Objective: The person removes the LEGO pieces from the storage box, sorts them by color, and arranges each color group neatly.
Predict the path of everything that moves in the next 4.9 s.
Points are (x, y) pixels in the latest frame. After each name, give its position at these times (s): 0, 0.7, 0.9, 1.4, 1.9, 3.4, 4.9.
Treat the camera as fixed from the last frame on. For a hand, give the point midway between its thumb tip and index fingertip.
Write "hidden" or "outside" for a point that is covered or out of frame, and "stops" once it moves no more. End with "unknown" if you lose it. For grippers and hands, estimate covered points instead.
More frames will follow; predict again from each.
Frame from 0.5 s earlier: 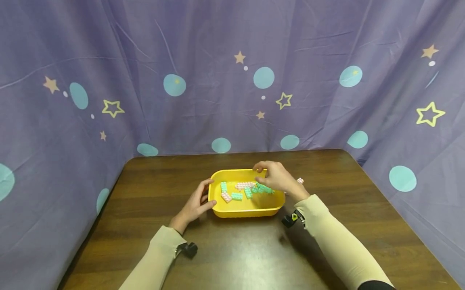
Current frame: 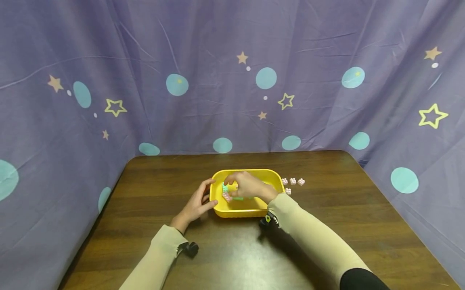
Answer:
small pink LEGO brick: (227, 197) (227, 197) (226, 196) (227, 196) (225, 197) (239, 183) (296, 184)
right hand: (222, 189) (219, 195) (219, 196) (220, 197) (219, 198) (232, 185) (291, 185)

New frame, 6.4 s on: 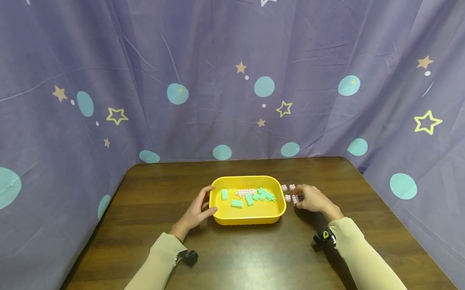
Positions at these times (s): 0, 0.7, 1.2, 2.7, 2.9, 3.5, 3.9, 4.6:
right hand: (289, 200) (289, 200) (286, 183) (232, 190) stops

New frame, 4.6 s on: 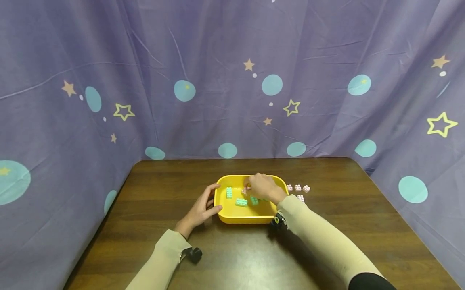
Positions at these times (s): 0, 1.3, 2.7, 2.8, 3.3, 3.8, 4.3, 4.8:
long pink LEGO piece: (246, 190) (275, 181) (316, 196) stops
right hand: (240, 190) (263, 180) (306, 195) (306, 194) (306, 195) (306, 195) (306, 195) (300, 181)

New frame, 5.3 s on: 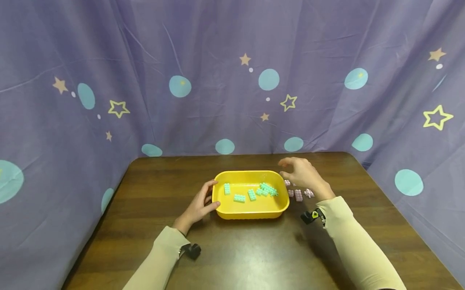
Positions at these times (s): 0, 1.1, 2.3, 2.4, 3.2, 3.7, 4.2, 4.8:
mint green LEGO brick: (240, 198) (240, 198) (239, 198) (238, 198) (246, 186) (263, 181) (280, 183) (298, 190)
right hand: (274, 169) (230, 195) (231, 198) (232, 197) (239, 186) (256, 181) (274, 183) (292, 190)

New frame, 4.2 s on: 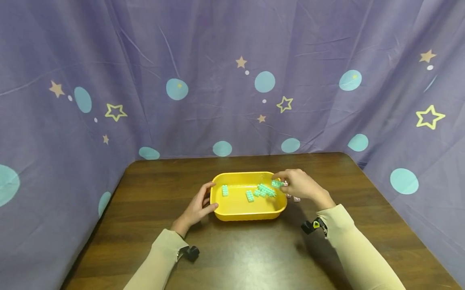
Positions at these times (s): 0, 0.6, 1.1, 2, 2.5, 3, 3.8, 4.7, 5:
mint green LEGO brick: (278, 184) (296, 191) (298, 201) (296, 210) stops
right hand: (272, 184) (289, 191) (293, 201) (290, 211) (289, 211) (290, 204) (259, 185) (219, 189) (217, 191)

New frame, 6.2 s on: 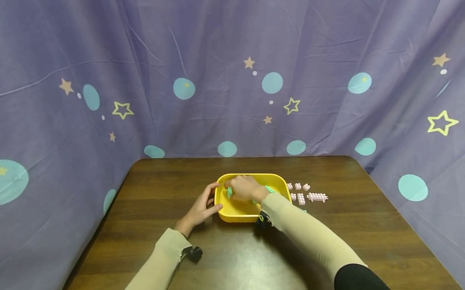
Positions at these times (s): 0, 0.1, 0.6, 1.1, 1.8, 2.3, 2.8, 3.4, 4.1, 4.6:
mint green LEGO brick: (230, 193) (230, 192) (232, 189) (252, 180) (296, 190) (310, 204) (312, 214) stops
right hand: (224, 193) (224, 192) (225, 189) (243, 180) (289, 191) (302, 203) (305, 214) (305, 216) (305, 213) (287, 190)

